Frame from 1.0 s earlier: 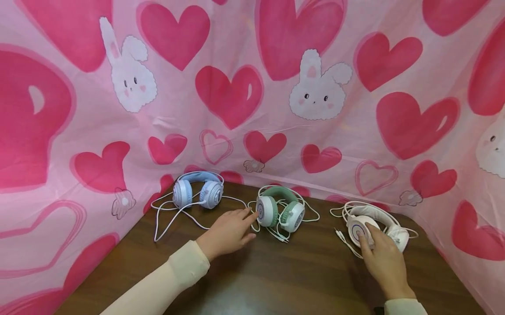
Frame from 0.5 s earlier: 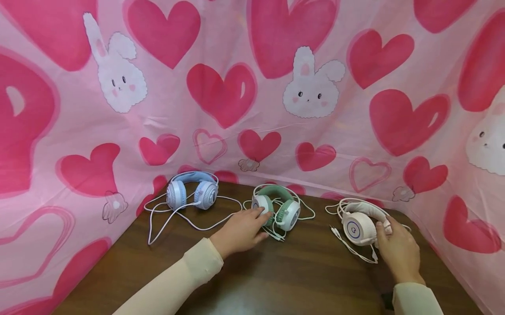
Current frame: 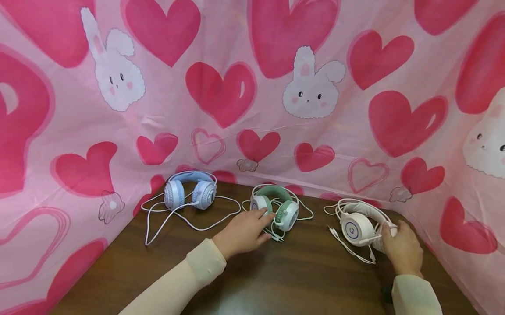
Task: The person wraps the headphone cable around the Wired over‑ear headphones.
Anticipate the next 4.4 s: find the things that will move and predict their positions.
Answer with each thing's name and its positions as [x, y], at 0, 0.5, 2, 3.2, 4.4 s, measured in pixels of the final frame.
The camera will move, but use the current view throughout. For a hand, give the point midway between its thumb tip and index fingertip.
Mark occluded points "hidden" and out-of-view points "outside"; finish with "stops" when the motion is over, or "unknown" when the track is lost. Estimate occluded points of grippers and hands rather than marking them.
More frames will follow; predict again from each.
white wired over-ear headphones: [367, 224] [365, 224] [357, 221] [327, 228] [317, 239]
left hand: [273, 227] [272, 226] [283, 233] [295, 242] [274, 254]
right hand: [397, 225] [393, 228] [388, 221] [354, 213] [348, 217]

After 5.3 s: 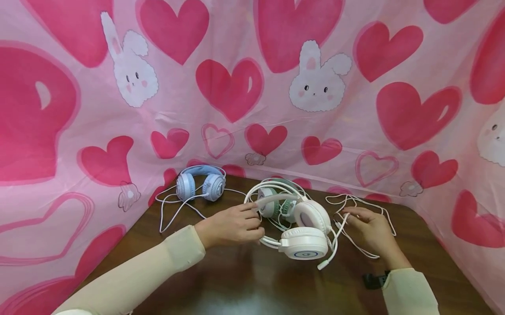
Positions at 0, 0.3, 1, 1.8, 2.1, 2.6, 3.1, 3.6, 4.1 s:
white wired over-ear headphones: [295, 221] [296, 226] [303, 238] [309, 247] [308, 245] [310, 236] [316, 215] [316, 189] [305, 175]
left hand: [261, 238] [259, 240] [261, 252] [261, 257] [261, 258] [266, 256] [277, 241] [284, 214] [280, 197]
right hand: [347, 215] [345, 206] [323, 197] [314, 198] [314, 198] unknown

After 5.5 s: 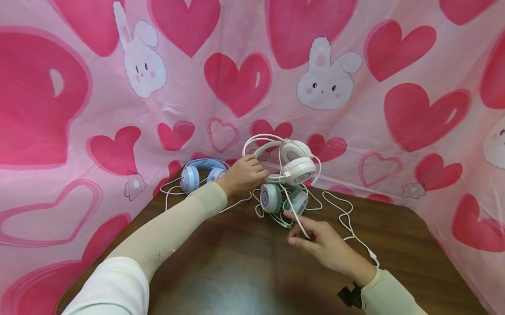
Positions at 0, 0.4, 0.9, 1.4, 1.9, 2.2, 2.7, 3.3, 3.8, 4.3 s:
white wired over-ear headphones: [284, 160] [281, 166] [284, 182] [286, 192] [291, 202] [292, 210] [296, 218] [299, 221] [302, 202] [307, 169]
left hand: [265, 178] [261, 183] [262, 200] [261, 210] [262, 220] [260, 228] [259, 238] [261, 240] [265, 224] [282, 199]
right hand: [286, 229] [294, 204] [308, 190] [321, 173] [315, 166] [320, 167] [327, 166] [328, 176] unknown

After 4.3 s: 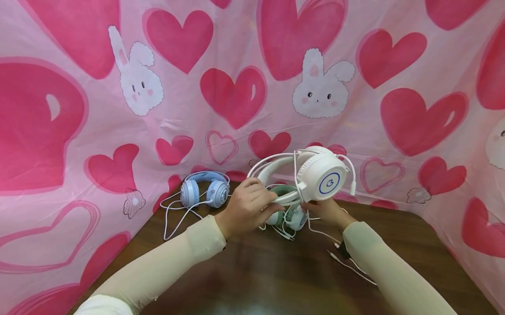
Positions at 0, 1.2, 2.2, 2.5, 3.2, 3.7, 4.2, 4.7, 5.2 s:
white wired over-ear headphones: [305, 175] [284, 155] [281, 164] [279, 165] [272, 169] [273, 172] [275, 181] [277, 193] [276, 198]
left hand: [281, 207] [275, 181] [267, 187] [266, 189] [262, 192] [262, 197] [262, 205] [259, 217] [260, 223]

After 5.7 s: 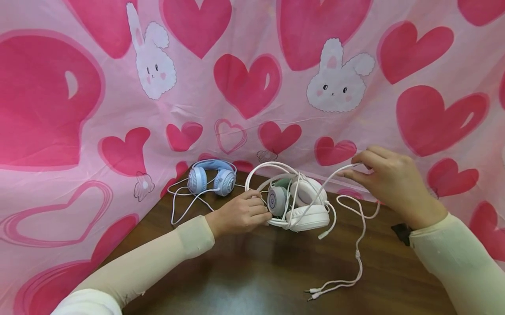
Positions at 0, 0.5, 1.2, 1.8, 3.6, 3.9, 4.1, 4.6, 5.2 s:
white wired over-ear headphones: [294, 198] [306, 215] [312, 225] [317, 230] [342, 190] [337, 182] [331, 176] [325, 167] [317, 158]
left hand: [270, 221] [273, 234] [275, 243] [275, 249] [308, 218] [309, 209] [309, 203] [303, 194] [298, 186]

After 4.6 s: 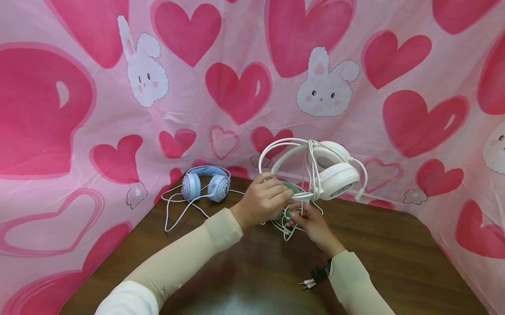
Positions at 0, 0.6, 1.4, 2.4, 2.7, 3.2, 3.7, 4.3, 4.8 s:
white wired over-ear headphones: [314, 169] [307, 160] [292, 157] [285, 164] [282, 172] [283, 177] [284, 186] [289, 203] [294, 217]
left hand: [294, 196] [288, 188] [277, 184] [270, 189] [269, 195] [268, 201] [265, 209] [267, 226] [268, 240]
right hand: [291, 214] [285, 222] [284, 249] [300, 251] [305, 241] [311, 218] [318, 205] [327, 192] [330, 187]

